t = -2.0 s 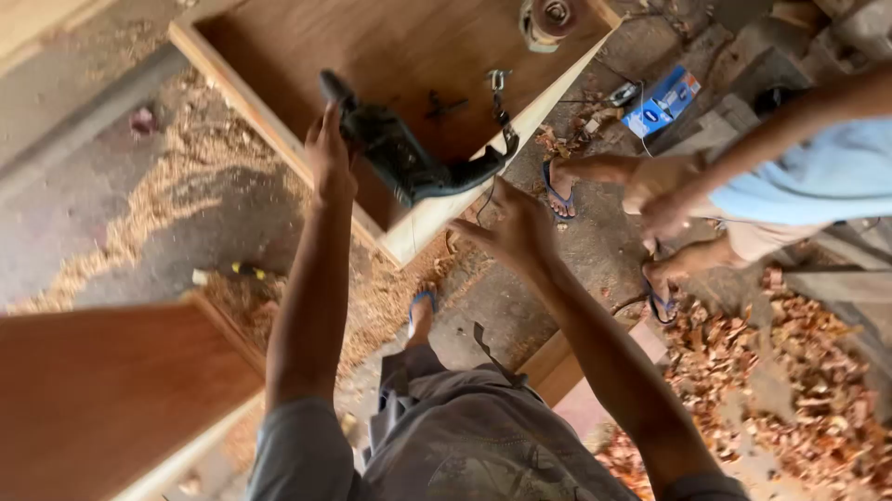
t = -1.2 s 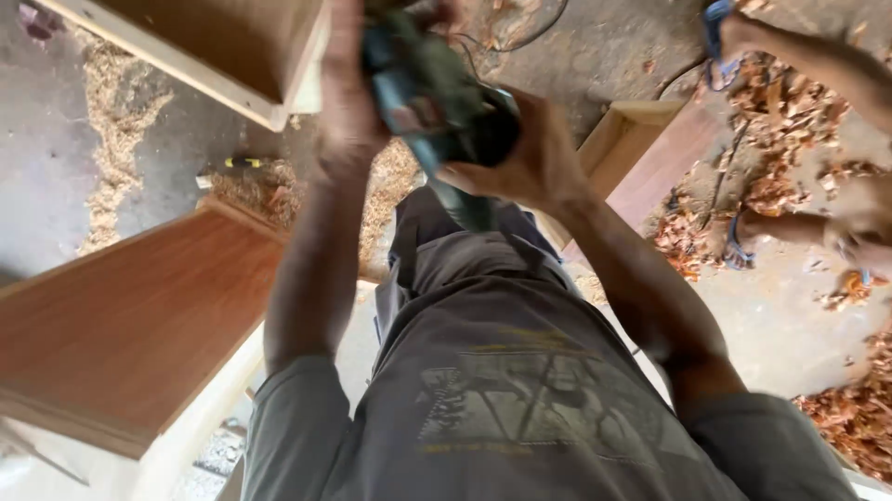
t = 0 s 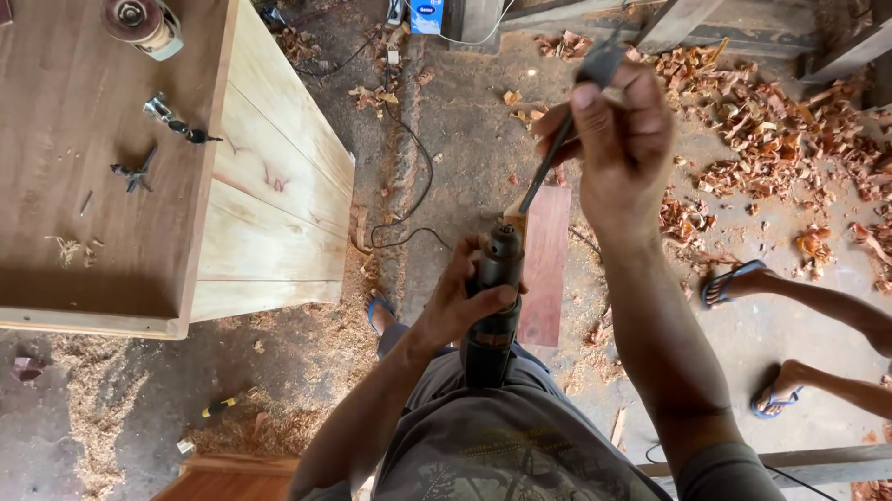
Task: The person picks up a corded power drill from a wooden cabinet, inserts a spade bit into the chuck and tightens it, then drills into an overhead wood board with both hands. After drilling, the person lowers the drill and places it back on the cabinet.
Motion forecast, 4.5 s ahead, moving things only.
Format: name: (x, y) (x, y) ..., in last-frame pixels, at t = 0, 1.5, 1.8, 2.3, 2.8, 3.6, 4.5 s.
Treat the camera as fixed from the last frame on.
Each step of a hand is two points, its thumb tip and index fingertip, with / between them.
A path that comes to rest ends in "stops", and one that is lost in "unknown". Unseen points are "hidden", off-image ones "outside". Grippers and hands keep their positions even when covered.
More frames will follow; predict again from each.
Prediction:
metal spade bit: (569, 122) (551, 138) (555, 139) (557, 135) (554, 136) (542, 143) (532, 152)
left hand: (507, 290)/(498, 245) (517, 275)/(513, 249) (507, 266)/(524, 260) (499, 260)/(520, 261) (512, 263)/(512, 235) (518, 261)/(502, 238) (491, 250)/(511, 238)
right hand: (584, 88)/(579, 80) (553, 115)/(551, 107) (558, 116)/(554, 109) (560, 114)/(556, 105) (557, 116)/(556, 107) (543, 131)/(538, 126) (532, 142)/(527, 137)

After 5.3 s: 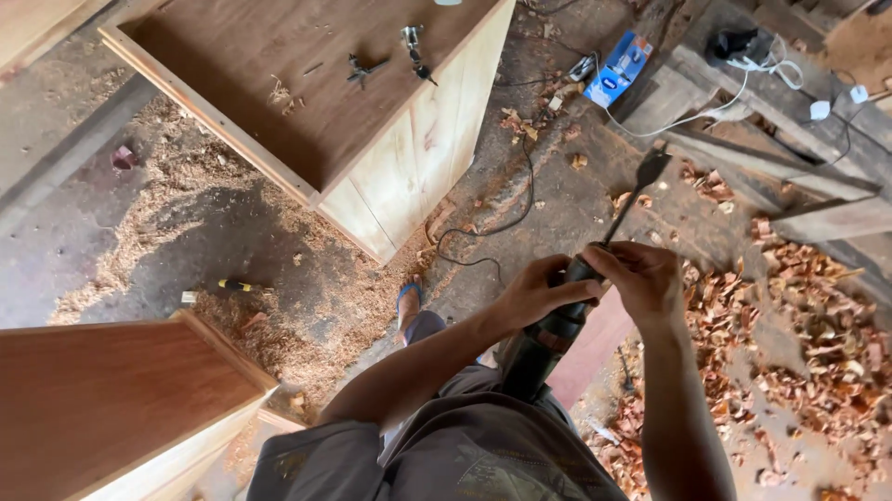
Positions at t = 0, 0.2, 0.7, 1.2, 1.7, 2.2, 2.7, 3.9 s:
dark green corded power drill: (549, 334) (507, 309) (371, 219) (358, 206) (536, 264) (620, 330) (631, 348) (653, 337)
metal spade bit: (634, 195) (561, 165) (332, 79) (334, 59) (611, 124) (759, 209) (794, 242) (816, 241)
black chuck key: (364, 70) (364, 70) (364, 70) (447, 113) (612, 198) (728, 283) hidden (830, 329)
left hand: (592, 289)/(588, 285) (530, 259)/(535, 263) (353, 170)/(373, 161) (332, 152)/(369, 131) (545, 219)/(578, 204) (661, 289)/(686, 279) (689, 311)/(713, 293) (707, 314)/(722, 296)
right hand: (594, 256)/(595, 250) (534, 236)/(532, 232) (402, 106)/(390, 89) (402, 93)/(399, 83) (619, 227)/(627, 221) (720, 317)/(723, 307) (717, 319)/(725, 315) (790, 365)/(803, 356)

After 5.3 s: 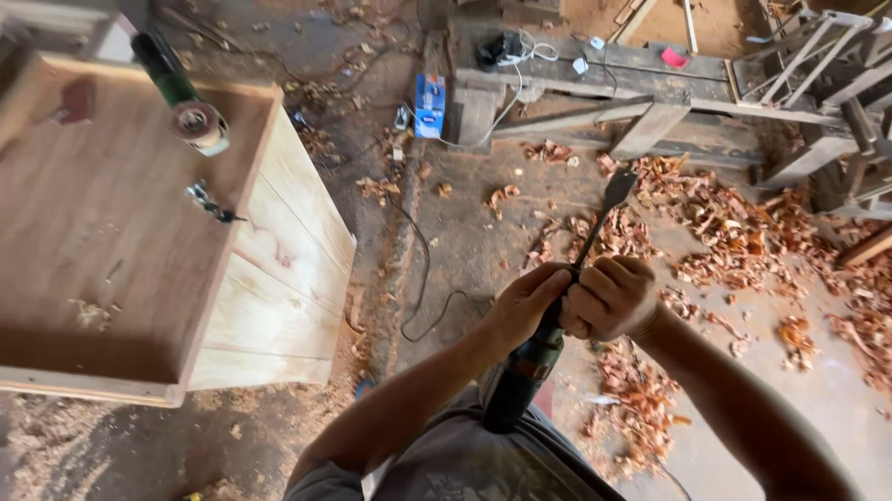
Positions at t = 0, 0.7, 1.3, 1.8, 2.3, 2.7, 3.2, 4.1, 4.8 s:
dark green corded power drill: (530, 359) (523, 364) (527, 353) (529, 365) (531, 363) (553, 349) (540, 338) (512, 360) (505, 347)
metal spade bit: (605, 216) (591, 218) (576, 207) (586, 214) (586, 204) (605, 221) (579, 208) (548, 200) (534, 196)
black chuck key: hidden hidden (585, 291) (595, 311) (574, 294) hidden hidden hidden hidden
left hand: (561, 278)/(577, 277) (555, 286)/(563, 279) (547, 281)/(558, 279) (552, 291)/(566, 286) (559, 283)/(567, 272) (586, 265)/(597, 258) (558, 256)/(571, 253) (528, 267)/(545, 265) (518, 263)/(528, 272)
right hand: (563, 298)/(583, 297) (571, 286)/(588, 297) (612, 279)/(591, 269) (602, 321)/(599, 307) (590, 305)/(585, 297) (539, 282)/(554, 270) (562, 285)/(587, 279) (527, 282)/(542, 290) (493, 297)/(519, 273)

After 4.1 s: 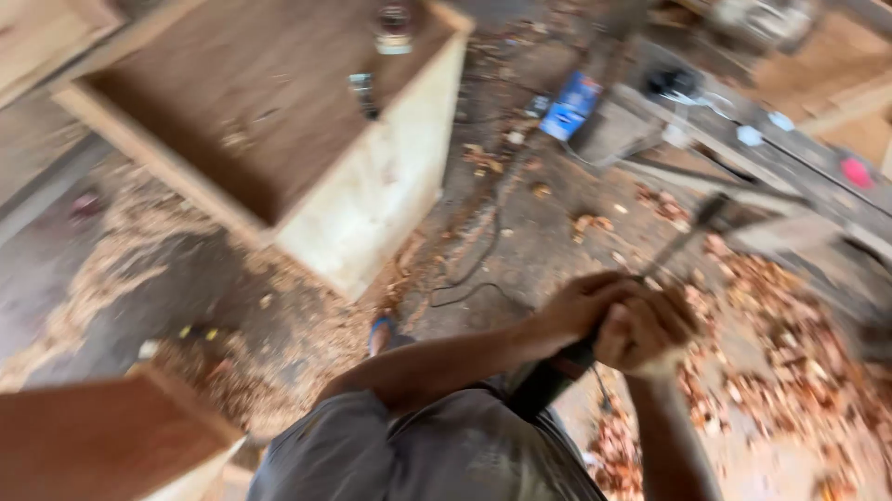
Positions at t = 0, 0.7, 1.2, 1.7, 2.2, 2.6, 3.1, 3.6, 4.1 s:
dark green corded power drill: (564, 365) (566, 349) (442, 287) (331, 254) (441, 284) (510, 453) outside (583, 452) (584, 415)
metal spade bit: (686, 237) (673, 226) (417, 166) (262, 123) (478, 173) (538, 351) (570, 410) (585, 367) (582, 355)
black chuck key: hidden hidden (546, 201) (316, 121) (338, 114) hidden hidden hidden hidden
left hand: (629, 289)/(644, 296) (621, 280)/(624, 294) (423, 219)/(447, 232) (272, 181)/(313, 191) (452, 196)/(472, 220) (544, 414)/(532, 414) (572, 480)/(561, 479) (594, 420)/(585, 431) (560, 380)/(572, 403)
right hand: (638, 299)/(643, 314) (607, 292)/(641, 285) (539, 203)/(546, 181) (296, 144)/(307, 115) (401, 363)/(447, 322) outside/(535, 479) outside outside/(619, 466) (604, 442)/(630, 409)

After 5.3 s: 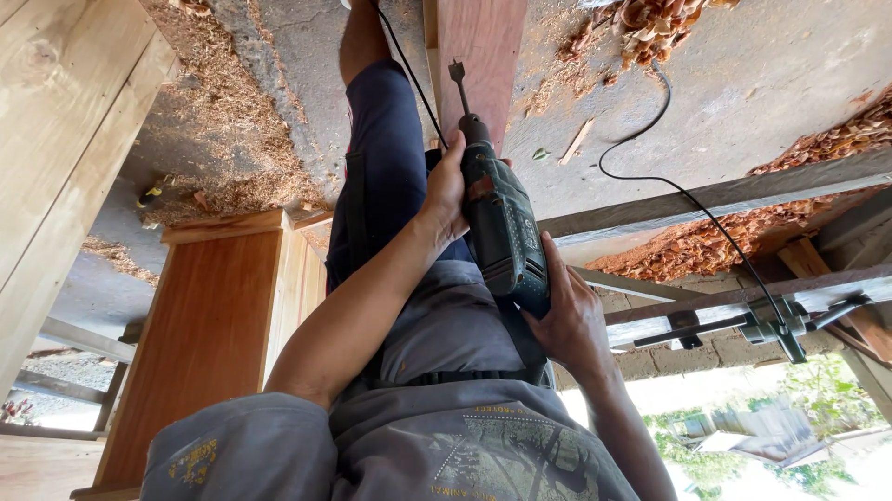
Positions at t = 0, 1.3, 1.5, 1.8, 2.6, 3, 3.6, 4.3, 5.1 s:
dark green corded power drill: (499, 223) (500, 213) (494, 208) (494, 212) (497, 212) (496, 212) (496, 210) (498, 209) (498, 199)
left hand: (455, 131)/(494, 152) (461, 119)/(498, 144) (458, 115)/(496, 143) (455, 120)/(495, 141) (458, 118)/(492, 142) (459, 118)/(493, 142) (456, 119)/(496, 143) (459, 117)/(497, 142) (456, 109)/(493, 134)
right hand: (520, 307)/(549, 229) (518, 299)/(551, 225) (511, 301)/(544, 222) (507, 308)/(543, 227) (506, 305)/(546, 226) (507, 306)/(546, 225) (511, 308)/(547, 225) (511, 306)/(549, 224) (516, 287)/(548, 208)

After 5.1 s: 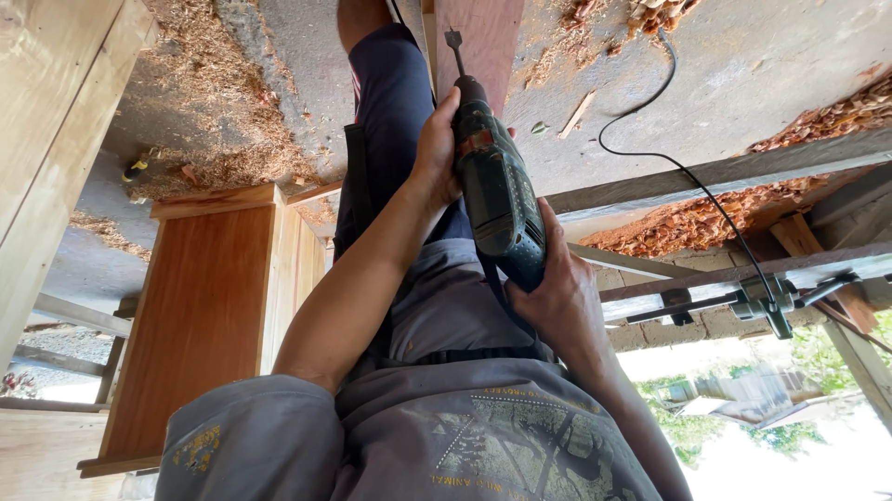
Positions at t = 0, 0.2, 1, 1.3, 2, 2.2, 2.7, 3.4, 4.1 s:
left hand: (453, 87)/(490, 114) (476, 90)/(493, 131) (491, 124)/(492, 137) (493, 124)/(492, 137) (489, 121)/(490, 134) (488, 119)/(487, 129) (489, 116)/(490, 130) (494, 116)/(493, 130) (458, 59)/(479, 80)

